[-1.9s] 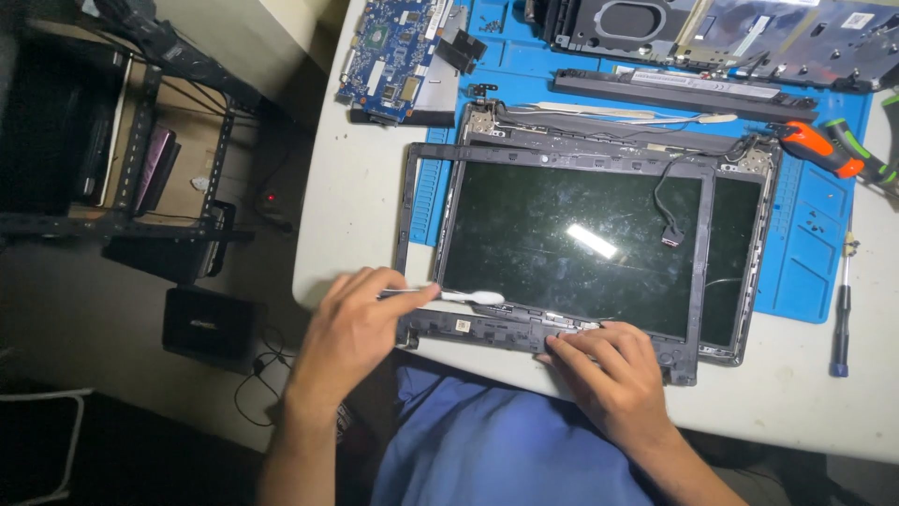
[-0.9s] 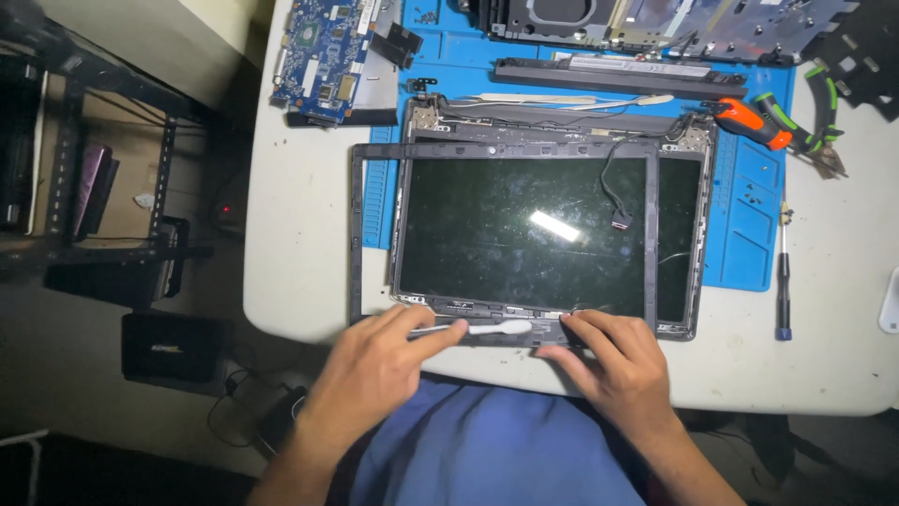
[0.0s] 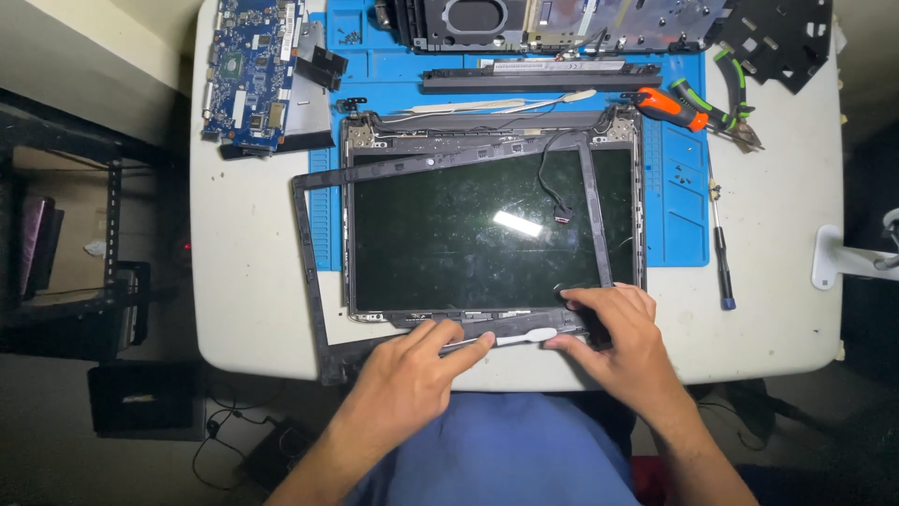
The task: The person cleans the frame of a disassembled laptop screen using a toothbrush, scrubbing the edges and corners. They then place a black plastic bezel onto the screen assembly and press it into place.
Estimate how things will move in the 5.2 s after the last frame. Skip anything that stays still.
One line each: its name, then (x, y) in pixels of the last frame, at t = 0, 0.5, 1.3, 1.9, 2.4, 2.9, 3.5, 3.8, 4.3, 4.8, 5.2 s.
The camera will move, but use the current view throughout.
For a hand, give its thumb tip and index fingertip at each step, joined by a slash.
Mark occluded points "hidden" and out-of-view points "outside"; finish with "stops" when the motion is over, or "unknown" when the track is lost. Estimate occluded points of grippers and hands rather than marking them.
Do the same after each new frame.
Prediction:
white and black toothbrush: (492, 342) (515, 335) (554, 313) (565, 231) (541, 164) (559, 208) (592, 236) (598, 245) (565, 213) (574, 300) (563, 278)
black plastic screen bezel: (452, 254) (458, 253) (463, 251) (467, 248) (460, 253) (459, 249) (467, 242) stops
left hand: (432, 358)/(486, 339) (454, 353)/(508, 334) (489, 319)/(553, 311) (515, 247)/(561, 232) (494, 189)/(539, 161) (512, 228)/(554, 205) (542, 247)/(593, 228) (547, 258)/(598, 241) (515, 230)/(563, 210) (525, 307)/(573, 298) (504, 288)/(559, 274)
right hand: (546, 348)/(564, 299) (549, 352)/(579, 293) (582, 341)/(655, 285) (579, 336)/(628, 285) (577, 337)/(611, 285) (577, 334)/(613, 284) (579, 334)/(616, 285) (578, 333)/(616, 285) (578, 342)/(628, 283) (587, 333)/(665, 302) (581, 331)/(658, 300)

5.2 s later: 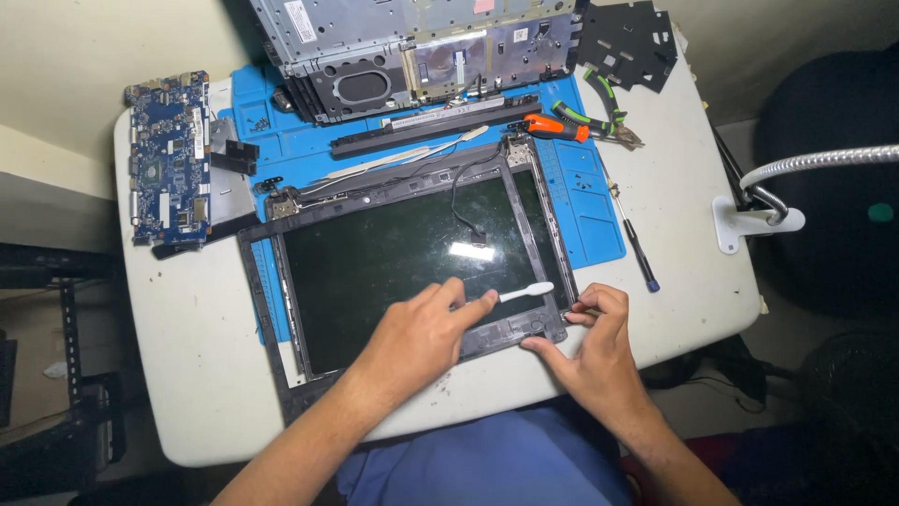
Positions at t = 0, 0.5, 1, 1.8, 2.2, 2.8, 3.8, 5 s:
white and black toothbrush: (496, 298) (444, 323) (229, 354) (312, 375) (305, 343) (267, 246) (248, 250) (207, 311)
black plastic screen bezel: (403, 282) (418, 272) (437, 278) (465, 272) (469, 271) (469, 273) (471, 270) (478, 370)
left hand: (445, 320)/(491, 295) (386, 356)/(437, 321) (199, 393)/(196, 360) (287, 392)/(302, 376) (278, 360)/(293, 349) (244, 265)/(252, 250) (226, 281)/(228, 251) (293, 389)/(311, 384)
right hand: (526, 343)/(582, 299) (535, 348)/(585, 296) (492, 365)/(447, 347) (469, 359)/(411, 360) (469, 360)/(415, 361) (466, 360)/(419, 360) (472, 360)/(416, 361) outside/(431, 477)

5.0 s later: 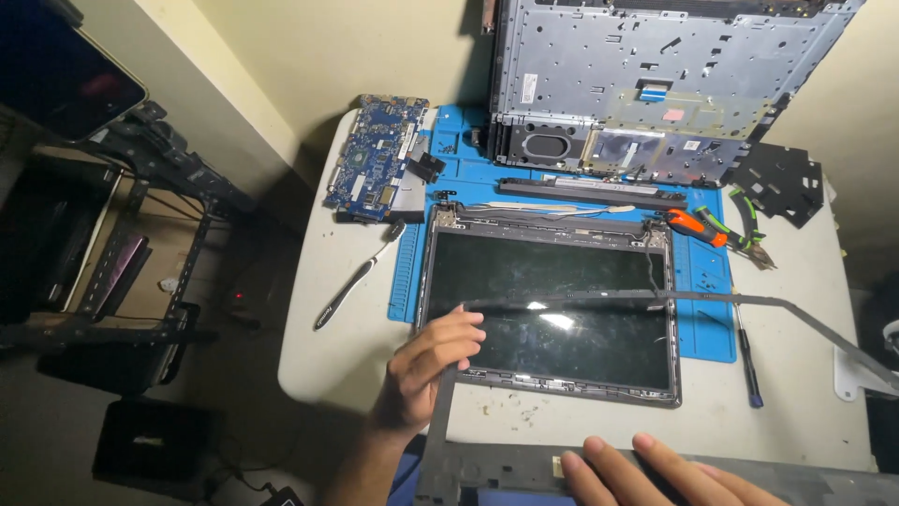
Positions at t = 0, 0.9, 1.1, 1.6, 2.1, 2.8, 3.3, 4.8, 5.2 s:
black plastic screen bezel: (632, 387) (651, 302) (651, 352) (541, 320) (537, 349) (548, 344) (553, 320) (553, 308) (549, 303)
left hand: (460, 349)/(477, 350) (474, 303)/(481, 318) (457, 320)/(479, 328) (414, 346)/(426, 370) (414, 345)/(422, 371) (428, 333)/(432, 322) (431, 305)/(417, 271) (429, 289)/(424, 257) (426, 284)/(422, 256)
right hand: outside/(565, 462) (648, 321)/(628, 287) (644, 308)/(643, 287) (581, 385)/(589, 376) (736, 327)/(741, 338) (679, 315)/(713, 273) (679, 296)/(684, 269) (611, 215)/(613, 207) (522, 230)/(519, 218)

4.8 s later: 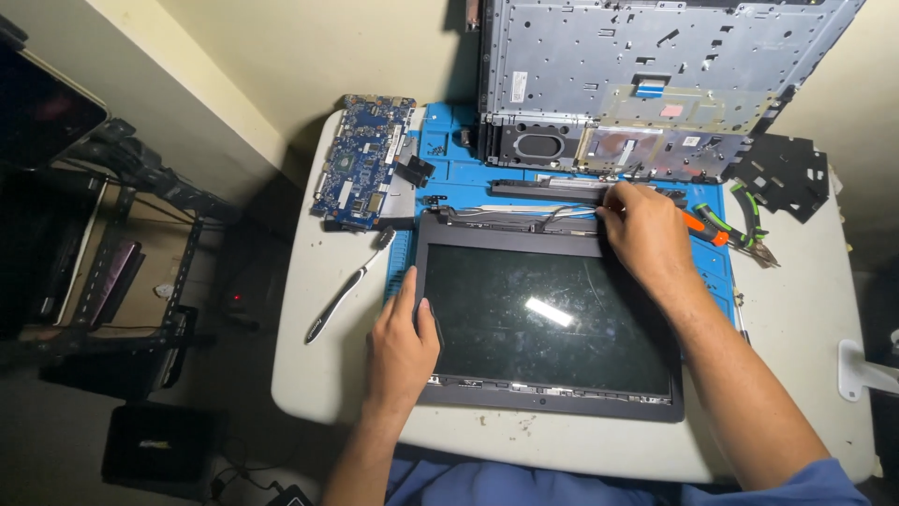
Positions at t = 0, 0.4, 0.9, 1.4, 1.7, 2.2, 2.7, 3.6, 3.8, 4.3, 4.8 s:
left hand: (419, 302)/(413, 268) (416, 296)/(411, 266) (418, 295)/(411, 265) (425, 297)/(414, 274) (450, 285)/(432, 267) (577, 254)/(585, 235) (554, 230)/(564, 224) (571, 245)/(566, 232) (570, 245)/(566, 231) (570, 247)/(568, 231) (570, 251)/(574, 226)
right hand: (607, 214)/(608, 206) (513, 235)/(510, 223) (465, 220)/(461, 213) (540, 227)/(540, 207) (652, 265)/(671, 243) (659, 255)/(666, 232) (661, 257)/(662, 227) (660, 257)/(660, 241) (660, 256)/(661, 239) (658, 259)/(656, 240) (647, 252)/(655, 231)

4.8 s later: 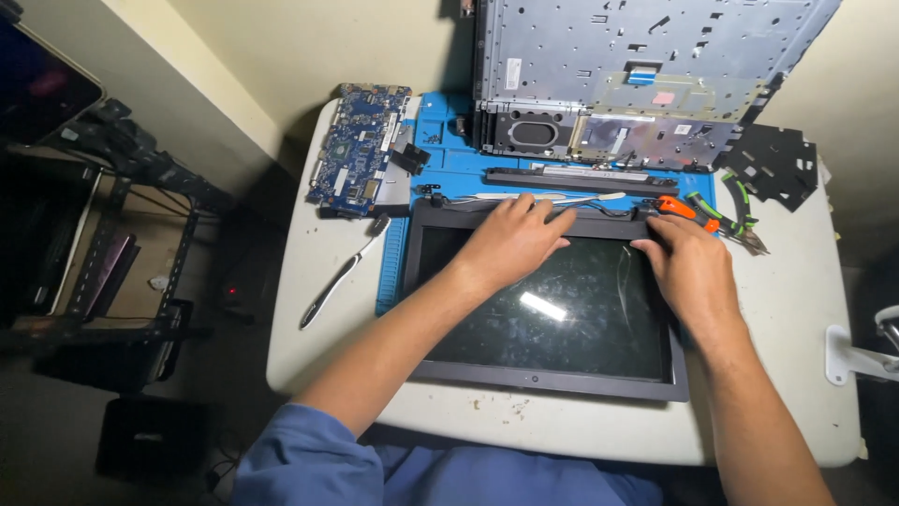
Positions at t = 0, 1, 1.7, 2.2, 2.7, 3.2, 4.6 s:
left hand: (564, 238)/(568, 212) (415, 261)/(417, 244) (415, 247)/(419, 237) (419, 265)/(427, 240) (445, 205)/(441, 196) (438, 199)/(440, 199) (454, 250)/(449, 217)
right hand: (640, 240)/(648, 219) (636, 241)/(651, 212) (640, 232)/(644, 211) (635, 243)/(646, 216) (642, 237)/(646, 221) (636, 225)/(648, 216) (561, 265)/(560, 228)

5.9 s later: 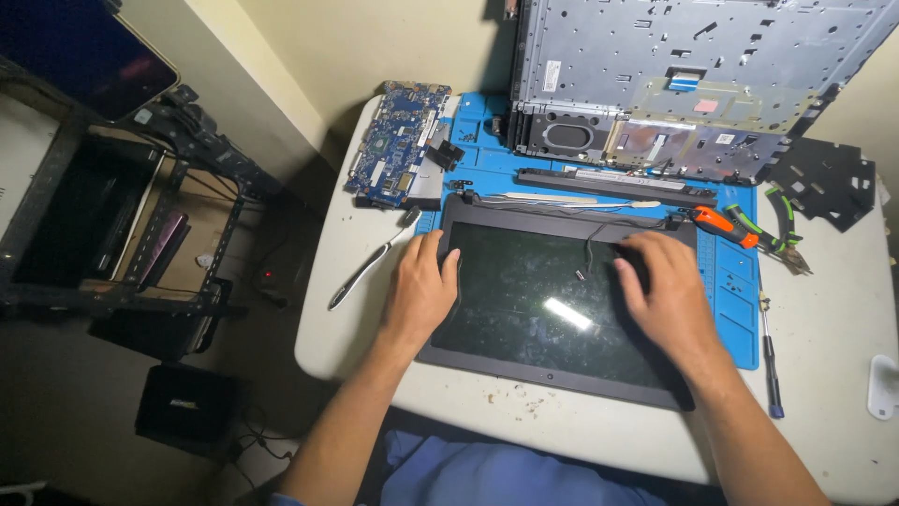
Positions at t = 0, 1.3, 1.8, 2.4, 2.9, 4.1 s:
left hand: (455, 251)/(438, 231) (450, 184)/(435, 210) (451, 181)/(447, 201) (485, 201)/(458, 186) (493, 201)/(468, 188) (686, 225)/(683, 220)
right hand: (617, 264)/(624, 243) (723, 219)/(705, 210) (727, 219)/(713, 226) (725, 226)/(717, 225) (726, 227)/(711, 219) (717, 224)/(709, 220)

